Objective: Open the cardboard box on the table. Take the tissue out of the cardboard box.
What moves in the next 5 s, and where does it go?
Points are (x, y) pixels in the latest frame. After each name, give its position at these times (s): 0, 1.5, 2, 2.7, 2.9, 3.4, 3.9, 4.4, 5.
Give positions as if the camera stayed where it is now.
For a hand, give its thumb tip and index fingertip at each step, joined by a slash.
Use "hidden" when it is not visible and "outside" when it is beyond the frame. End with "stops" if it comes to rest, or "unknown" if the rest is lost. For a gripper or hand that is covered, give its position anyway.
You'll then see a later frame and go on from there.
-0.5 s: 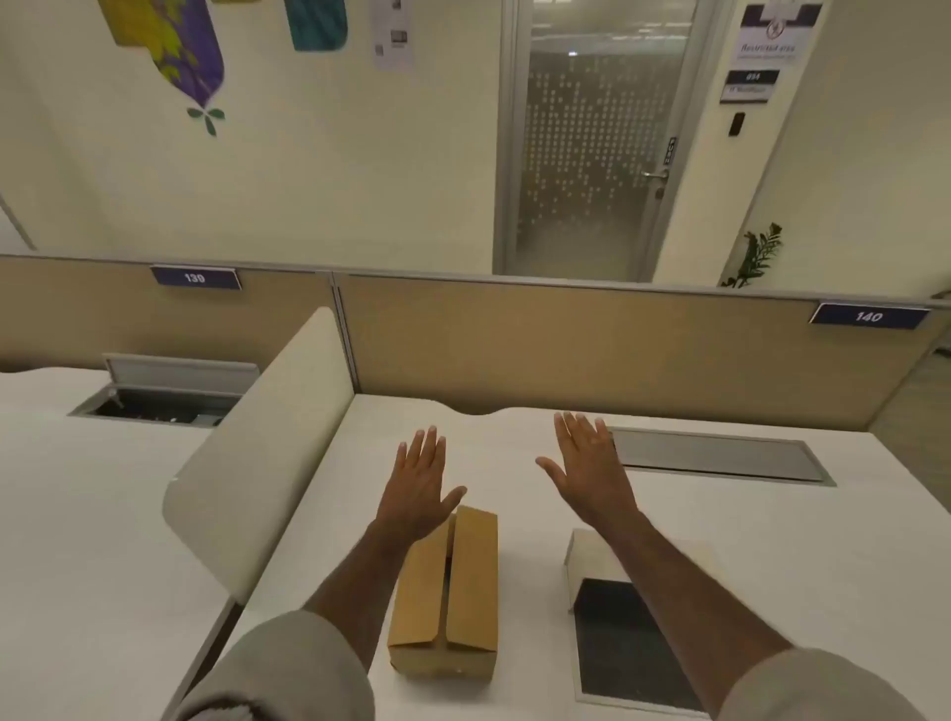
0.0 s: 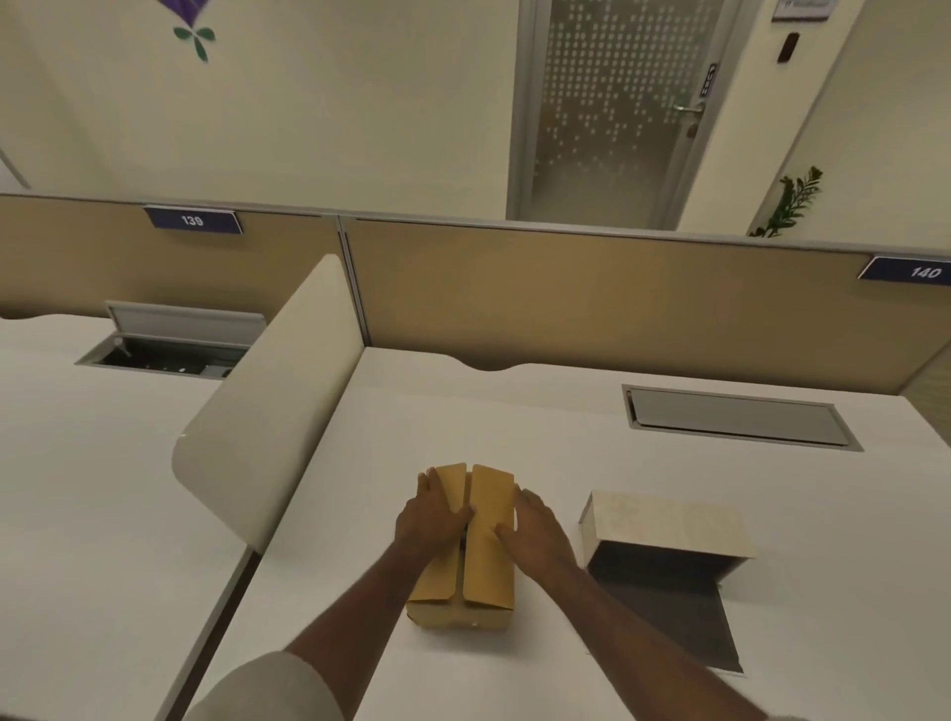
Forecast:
stack of white tissues: hidden (472, 523) (472, 523) (472, 523) (472, 523) (474, 537) (477, 536) (478, 531) (500, 468)
left hand: (474, 507)/(427, 468) (387, 451)/(382, 434) (463, 494)/(476, 446) (454, 443)/(442, 416) (465, 459)/(470, 451) (472, 516)/(440, 523) (486, 529)/(465, 535) (488, 526)/(460, 519) (513, 487)/(476, 454)
right hand: (492, 521)/(518, 484) (526, 541)/(520, 503) (468, 577)/(468, 549) (459, 685)/(467, 606) (475, 578)/(472, 536) (481, 474)/(481, 451) (475, 475)/(482, 457) (481, 469)/(485, 446) (517, 481)/(489, 380)

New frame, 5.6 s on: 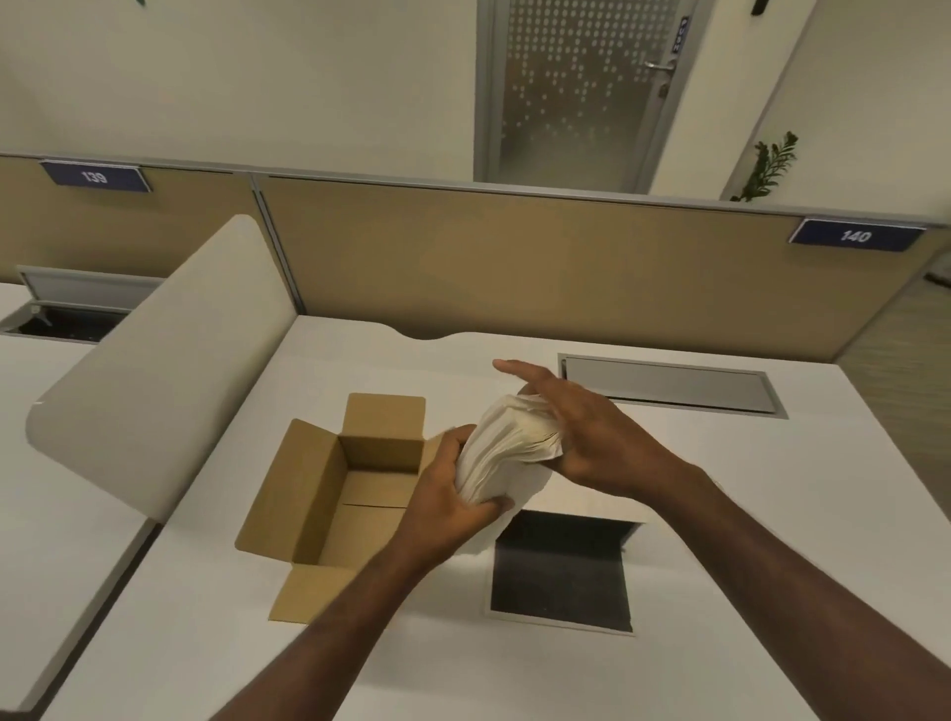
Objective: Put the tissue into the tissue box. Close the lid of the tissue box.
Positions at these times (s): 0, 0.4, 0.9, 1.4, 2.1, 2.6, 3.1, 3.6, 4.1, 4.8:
stack of white tissues: (505, 461) (599, 532) (582, 572) (577, 568) (570, 549) (567, 552) (573, 544) (560, 551) hidden hidden
cream tissue box with hinged lid: (565, 543) (565, 543) (565, 543) (565, 543) (565, 543) (565, 543) (565, 543) (566, 525) (566, 552) (565, 573)
left hand: (518, 495)/(483, 429) (553, 569)/(544, 510) (539, 596)/(539, 545) (519, 579)/(506, 537) (516, 536)/(476, 507) (516, 531)/(474, 512) (564, 616)/(560, 567) (590, 618)/(560, 546) (549, 682)/(557, 639) (562, 561)/(554, 512)
right hand: (516, 458)/(500, 361) (624, 561)/(648, 469) (605, 598)/(626, 539) (615, 604)/(629, 565) (622, 553)/(644, 535) (617, 542)/(639, 532) (646, 470)/(650, 455) (571, 484)/(570, 460) (586, 570)/(576, 536) (589, 550)/(592, 512)

